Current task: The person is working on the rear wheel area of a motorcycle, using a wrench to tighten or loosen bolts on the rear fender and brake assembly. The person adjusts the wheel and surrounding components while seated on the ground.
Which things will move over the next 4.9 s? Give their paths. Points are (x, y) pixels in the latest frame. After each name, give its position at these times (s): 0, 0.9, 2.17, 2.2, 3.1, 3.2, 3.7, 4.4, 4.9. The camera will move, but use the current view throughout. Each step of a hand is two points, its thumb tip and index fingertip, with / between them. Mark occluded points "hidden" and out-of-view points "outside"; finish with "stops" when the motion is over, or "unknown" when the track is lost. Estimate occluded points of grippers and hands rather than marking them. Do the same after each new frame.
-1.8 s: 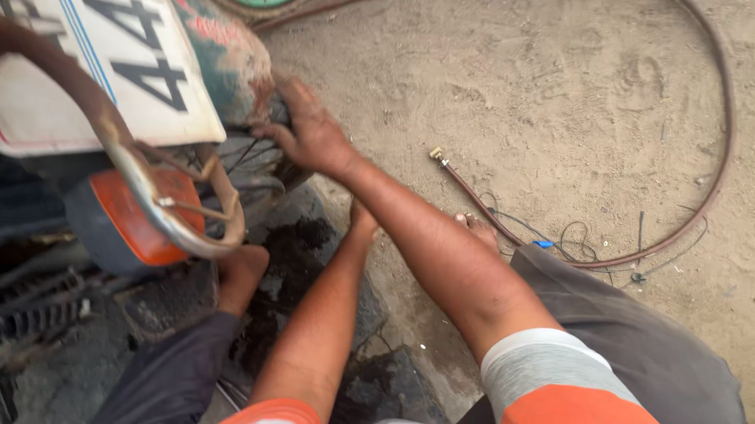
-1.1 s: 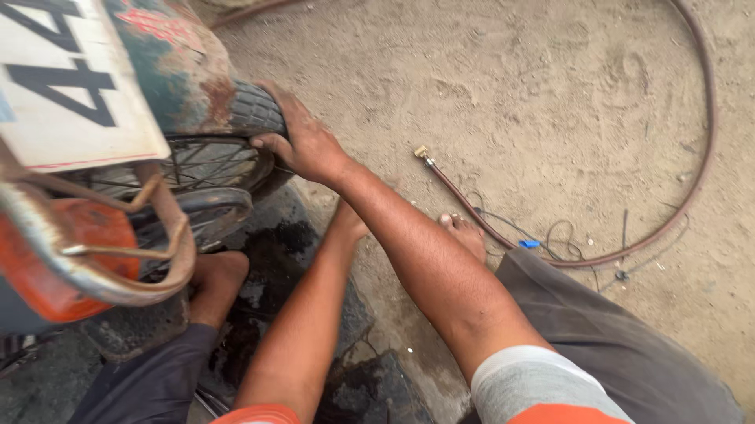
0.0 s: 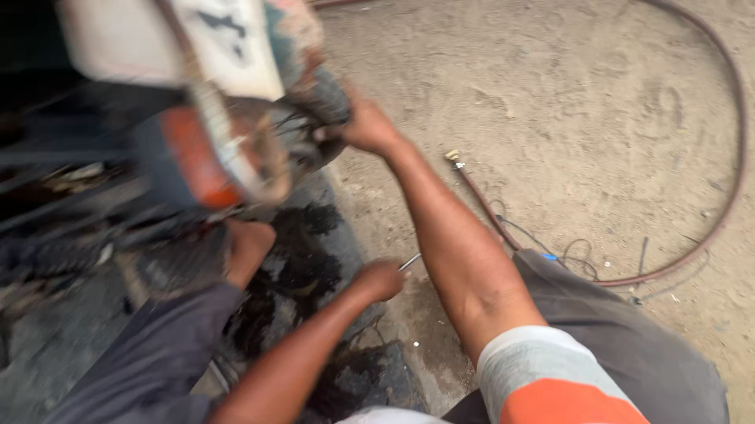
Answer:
metal tire lever: (410, 261) (16, 319) (29, 227) (20, 229) outside outside outside outside outside
spoked motorcycle wheel with black tire: (295, 127) (235, 93) (265, 76) (255, 72) (245, 98) (246, 91) (204, 103) (233, 106) (213, 111)
left hand: (402, 275)/(398, 276) (108, 298)/(108, 292) (22, 205)/(40, 178) (18, 205)/(36, 177) (10, 219)/(13, 195) (9, 216)/(11, 192) outside outside/(4, 195) outside/(12, 183)
right hand: (316, 137)/(330, 71) (352, 84)/(356, 71) (350, 116)/(353, 95) (348, 116)/(351, 94) (346, 113)/(351, 88) (348, 110)/(354, 86) (319, 112)/(321, 62) (333, 114)/(344, 68) (322, 117)/(332, 58)

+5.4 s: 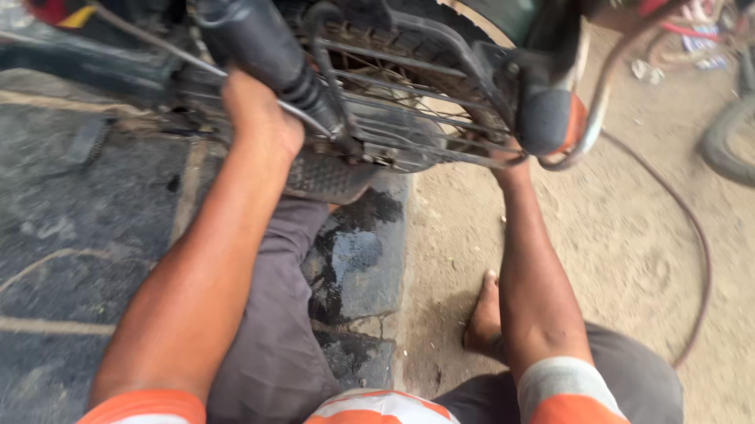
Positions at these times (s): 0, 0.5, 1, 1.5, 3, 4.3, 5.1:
metal tire lever: (215, 71) (207, 76) (211, 70) (219, 79) (207, 68) (191, 67) (201, 78)
spoked motorcycle wheel with black tire: (395, 88) (378, 95) (383, 89) (402, 98) (390, 91) (356, 81) (373, 92)
left hand: (243, 42)/(267, 37) (238, 52)/(259, 43) (240, 44)/(261, 33) (243, 58)/(265, 47) (241, 44)/(261, 33) (221, 33)/(252, 30) (222, 53)/(249, 51)
right hand: (479, 138)/(480, 126) (480, 133)/(494, 115) (472, 125)/(484, 100) (483, 144)/(492, 138) (472, 131)/(482, 115) (460, 148)/(459, 143) (435, 170)/(441, 159)

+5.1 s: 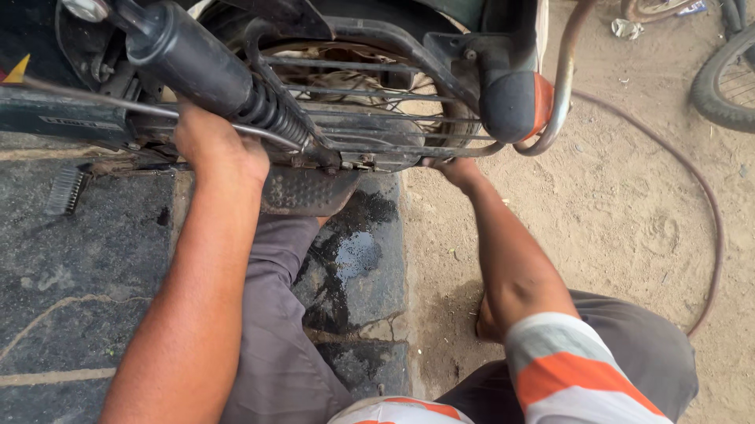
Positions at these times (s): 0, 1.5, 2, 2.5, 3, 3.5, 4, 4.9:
metal tire lever: (163, 112) (349, 182) hidden hidden hidden (377, 178) (384, 171) (397, 158)
spoked motorcycle wheel with black tire: (348, 94) (314, 86) (296, 83) (295, 82) (306, 79) (409, 120) (398, 122) (407, 115)
left hand: (179, 84)/(208, 76) (397, 175)/(393, 167) (385, 165)/(383, 166) (390, 167)/(385, 170) (433, 173)/(424, 178) (378, 192)/(367, 197) (369, 175)/(359, 176) (391, 175)/(380, 181)
right hand: (423, 164)/(427, 152) (437, 125)/(452, 84) (437, 123)/(446, 87) (436, 121)/(447, 83) (435, 120)/(443, 83) (427, 124)/(440, 75) (465, 73)/(438, 77) (474, 61)/(442, 71)

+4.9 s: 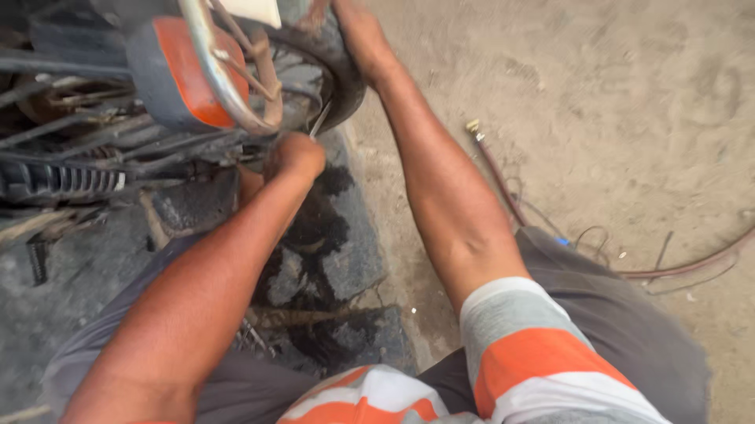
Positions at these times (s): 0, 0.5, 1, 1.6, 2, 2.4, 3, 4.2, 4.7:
metal tire lever: (319, 122) (336, 141) (351, 141) (374, 100) (445, 145) (433, 150) (385, 129) (378, 104) (376, 109)
spoked motorcycle wheel with black tire: (289, 77) (281, 76) (277, 77) (261, 74) (274, 71) (270, 62) (289, 84) (287, 67) (283, 68)
left hand: (317, 145)/(312, 154) (340, 152)/(344, 163) (357, 150)/(364, 158) (421, 88)/(439, 93) (402, 116)/(418, 125) (393, 118)/(410, 130) (395, 107)/(413, 126) (420, 129)/(427, 126) (408, 122)/(413, 118)
right hand: outside outside/(313, 20) outside/(315, 17) outside (301, 59)/outside (302, 44)/outside (273, 24)/outside (278, 50)/outside (287, 55)/outside

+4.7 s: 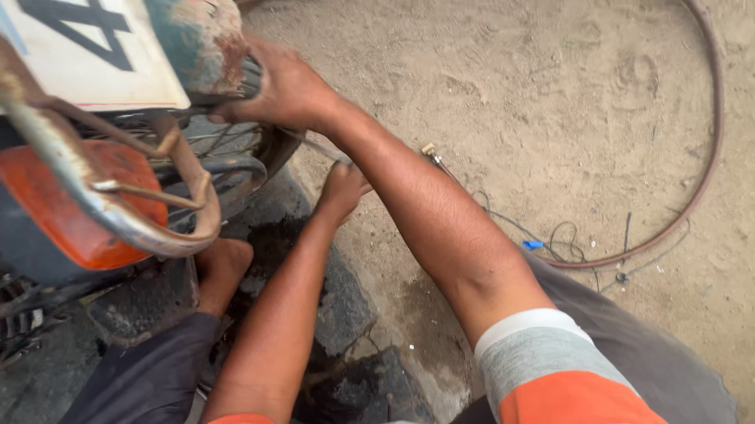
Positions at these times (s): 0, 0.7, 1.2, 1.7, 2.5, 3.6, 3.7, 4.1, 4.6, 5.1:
metal tire lever: (328, 153) (291, 194) (258, 207) (251, 176) (259, 246) (278, 274) (264, 265) (244, 204) (249, 195) (254, 187)
spoked motorcycle wheel with black tire: (218, 139) (237, 132) (249, 126) (233, 126) (233, 131) (215, 144) (214, 146) (155, 170) (131, 179) (110, 163)
left hand: (365, 162)/(368, 155) (311, 212)/(304, 212) (256, 236)/(251, 230) (246, 209)/(240, 207) (252, 263)/(245, 264) (278, 288)/(267, 292) (262, 284)/(254, 295) (237, 236)/(226, 233) (225, 220)/(215, 212) (245, 224)/(237, 199)
right hand: (220, 126)/(229, 43) (244, 126)/(248, 46) (251, 121)/(261, 49) (246, 118)/(258, 70) (249, 117)/(265, 79) unknown

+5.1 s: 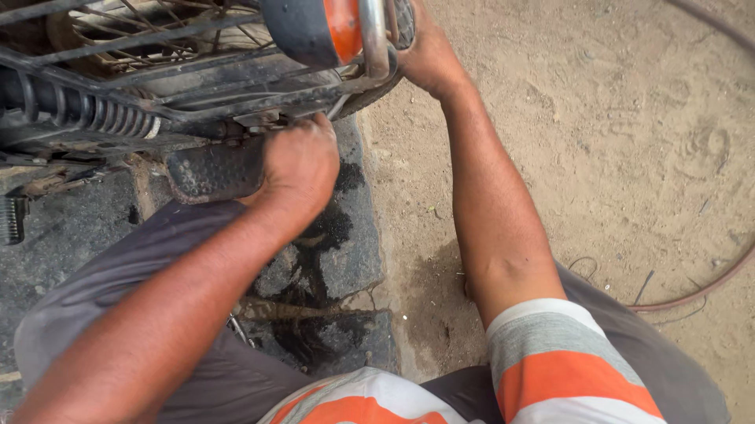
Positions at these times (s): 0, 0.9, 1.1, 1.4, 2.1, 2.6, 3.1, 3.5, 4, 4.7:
metal tire lever: (334, 111) hidden hidden hidden (353, 125) (409, 119) (465, 149) (421, 132) (414, 118) (405, 98)
spoked motorcycle wheel with black tire: (224, 41) (209, 39) (215, 40) (206, 35) (284, 74) (331, 53) (317, 52) (320, 56) (325, 62) (329, 53)
left hand: (314, 141)/(315, 116) (328, 114)/(326, 118) (329, 112)/(326, 116) (336, 102)/(333, 103) (357, 140)/(346, 151) (453, 117)/(466, 124) (454, 108)/(465, 121) (448, 100)/(449, 110) (462, 139)/(467, 134) (464, 124)/(465, 114)
right hand: (365, 52)/outside (365, 37)/outside (366, 35)/outside (364, 36)/outside (357, 32)/(364, 32) (350, 46)/(366, 5) (347, 44)/outside (358, 42)/outside (325, 42)/outside (329, 37)/outside

